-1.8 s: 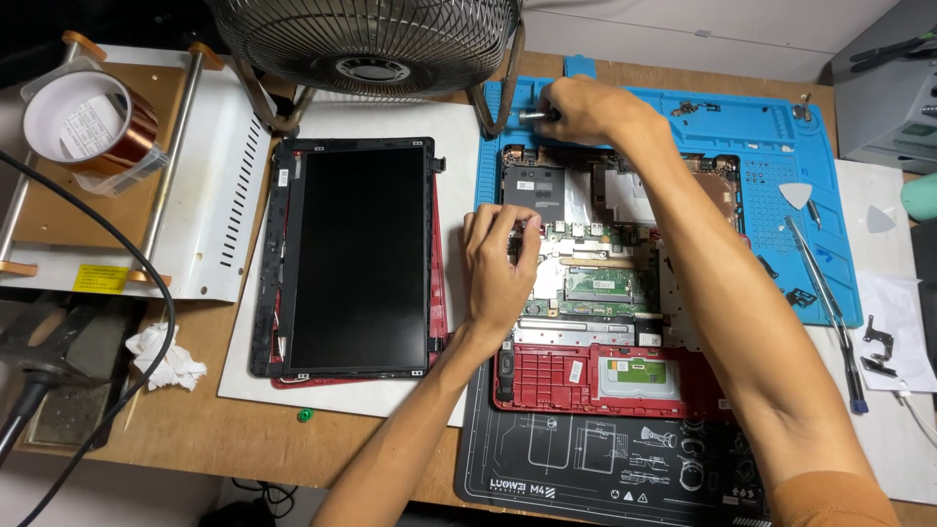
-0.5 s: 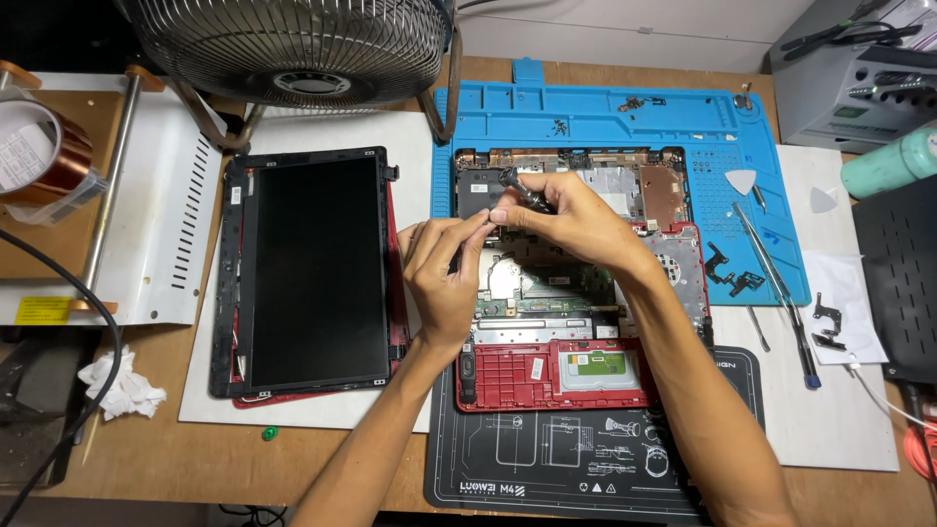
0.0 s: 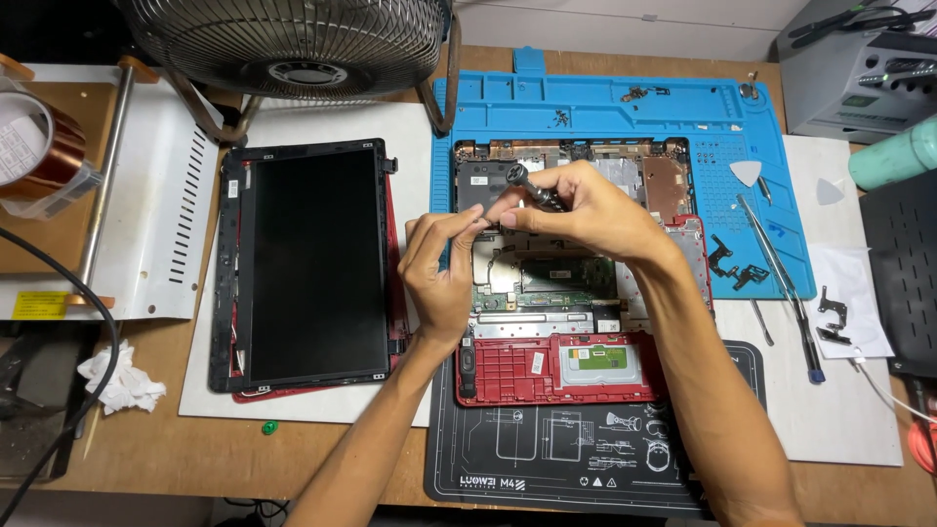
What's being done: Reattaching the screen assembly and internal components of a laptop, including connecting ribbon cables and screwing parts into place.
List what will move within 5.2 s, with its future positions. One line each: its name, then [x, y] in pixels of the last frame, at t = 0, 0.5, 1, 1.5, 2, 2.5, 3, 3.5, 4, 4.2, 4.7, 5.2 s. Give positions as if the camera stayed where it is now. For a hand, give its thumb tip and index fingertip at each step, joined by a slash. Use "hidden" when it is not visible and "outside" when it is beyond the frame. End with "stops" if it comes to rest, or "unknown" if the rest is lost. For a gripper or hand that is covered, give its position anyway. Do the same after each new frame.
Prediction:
black and silver precision screwdriver: [537, 192] [538, 195] [625, 116] [605, 88] [549, 147] [531, 157] [524, 164] [505, 185] [472, 217] stops
left hand: [479, 217]/[484, 216] [490, 225]/[497, 225] [486, 212]/[492, 211] [484, 218]/[489, 211] [489, 213]/[497, 212] [487, 215]/[494, 214] [482, 215]/[491, 214] [413, 206]/[438, 182] [405, 209]/[444, 185] [406, 208]/[445, 185] [404, 206]/[450, 197] [400, 208]/[448, 195]
right hand: [490, 221]/[490, 223] [503, 238]/[505, 233] [599, 136]/[604, 140] [586, 93]/[588, 106] [541, 173]/[547, 147] [519, 172]/[529, 147] [514, 181]/[525, 156] [490, 205]/[491, 181] [470, 236]/[463, 216] [468, 237]/[459, 219] [461, 243]/[436, 202] [450, 235]/[428, 183]

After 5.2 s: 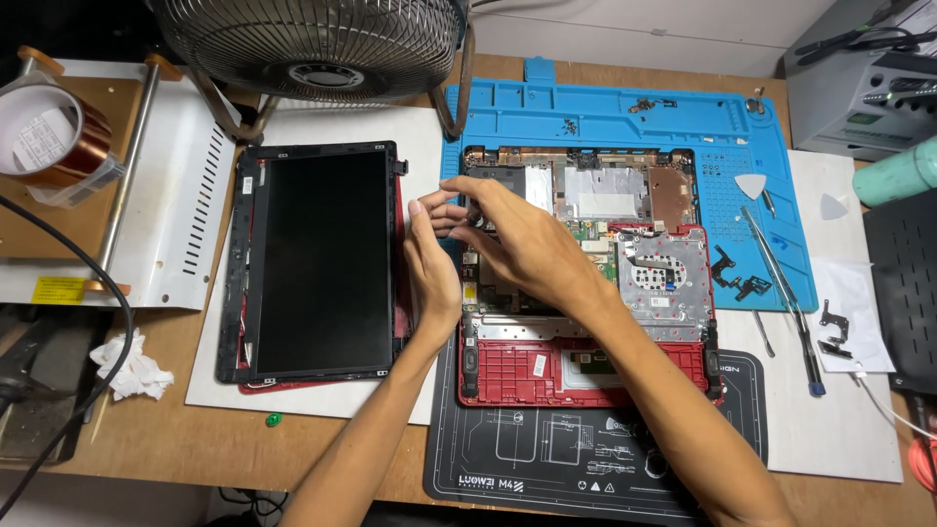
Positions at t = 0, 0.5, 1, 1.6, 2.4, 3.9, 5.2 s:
right hand: [460, 232]/[440, 180] [463, 236]/[448, 182] [474, 237]/[440, 189] [476, 241]/[442, 194] [464, 244]/[445, 198] [464, 243]/[437, 207] [474, 246]/[439, 201]

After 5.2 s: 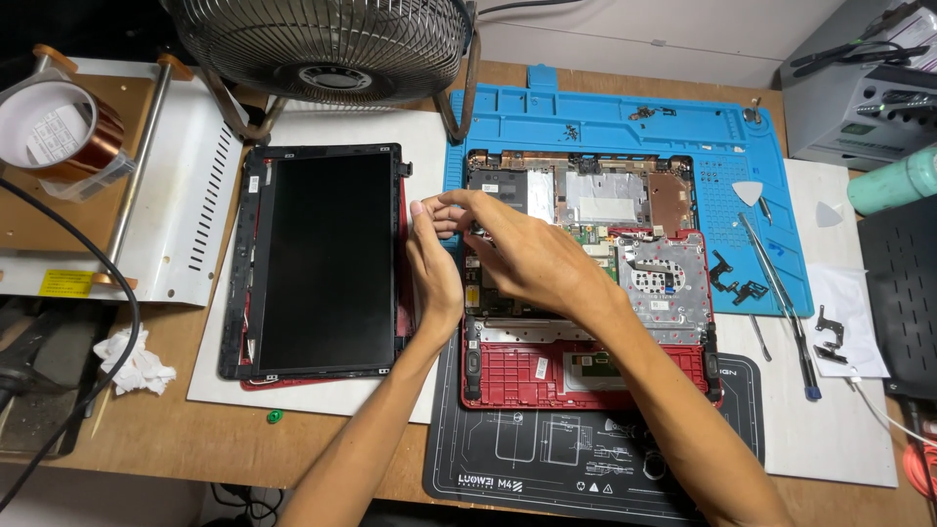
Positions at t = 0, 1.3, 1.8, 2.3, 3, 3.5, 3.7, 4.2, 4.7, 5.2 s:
black and silver precision screwdriver: [476, 224] [472, 220] [549, 158] [525, 335] [514, 357] stops
left hand: [414, 208]/[463, 203] [415, 208]/[463, 200] [418, 209]/[460, 191] [462, 283]/[481, 271] [459, 328]/[483, 321] [458, 331]/[486, 319] [458, 332]/[486, 319] [458, 332]/[487, 318] [458, 331]/[488, 320] [473, 316]/[483, 313]
right hand: [479, 245]/[446, 201] [476, 249]/[451, 197] [547, 179]/[564, 93] [529, 332]/[510, 313] [518, 350]/[498, 323] stops

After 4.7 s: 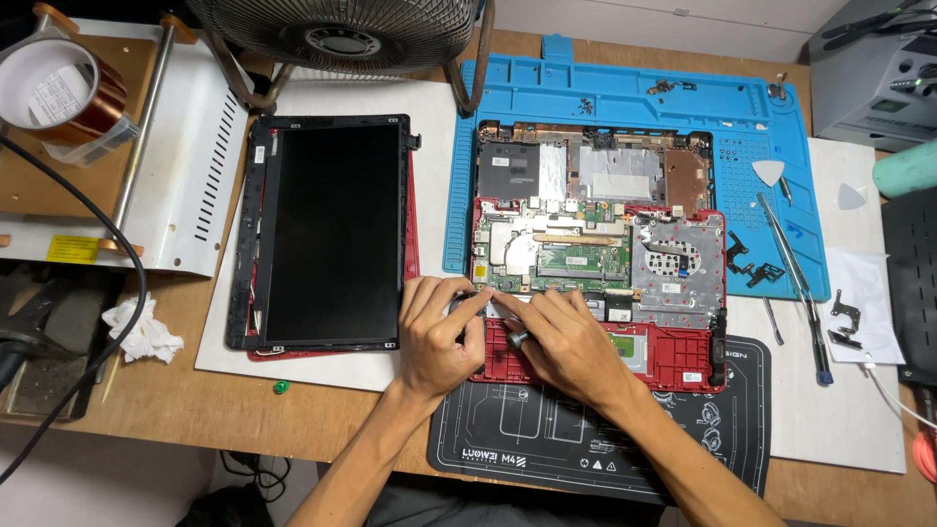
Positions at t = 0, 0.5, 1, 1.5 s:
left hand: [463, 308]/[493, 296] [477, 292]/[488, 289] stops

